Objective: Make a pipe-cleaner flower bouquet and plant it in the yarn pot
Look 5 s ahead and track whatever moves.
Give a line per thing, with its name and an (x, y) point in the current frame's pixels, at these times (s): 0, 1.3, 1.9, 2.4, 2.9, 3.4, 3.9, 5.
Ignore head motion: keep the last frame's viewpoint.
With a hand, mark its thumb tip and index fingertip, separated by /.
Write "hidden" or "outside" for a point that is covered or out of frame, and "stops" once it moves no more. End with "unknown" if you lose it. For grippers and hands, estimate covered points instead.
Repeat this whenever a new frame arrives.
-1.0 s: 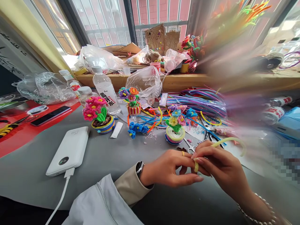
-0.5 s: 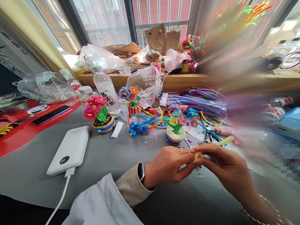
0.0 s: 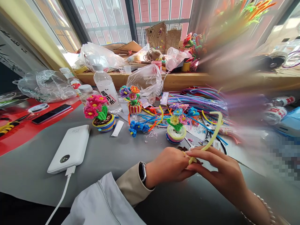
yellow pipe cleaner: (213, 137) (226, 139) (236, 168) (236, 162) (227, 140) (222, 144) (218, 131) (237, 151)
left hand: (198, 170)/(193, 168) (202, 172)/(178, 182) (207, 190)/(175, 188) (206, 184)/(177, 185) (200, 170)/(180, 190) (200, 168)/(188, 195) (201, 175)/(183, 199) (200, 162)/(199, 195)
right hand: (191, 164)/(187, 157) (194, 165)/(193, 166) (191, 175)/(188, 173) (192, 170)/(189, 170) (194, 163)/(192, 166) (194, 163)/(191, 165) (195, 165)/(193, 169) (198, 160)/(196, 163)

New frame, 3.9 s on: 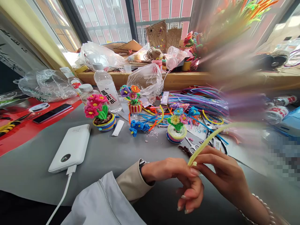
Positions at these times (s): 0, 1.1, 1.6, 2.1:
yellow pipe cleaner: (219, 130) (238, 151) (227, 151) (225, 148)
left hand: (202, 174)/(184, 198) (201, 161)/(199, 194) (195, 153)/(202, 172) (194, 157)/(204, 174)
right hand: (196, 165)/(194, 168) (199, 159)/(197, 163) (197, 158)/(195, 160) (197, 155)/(195, 159)

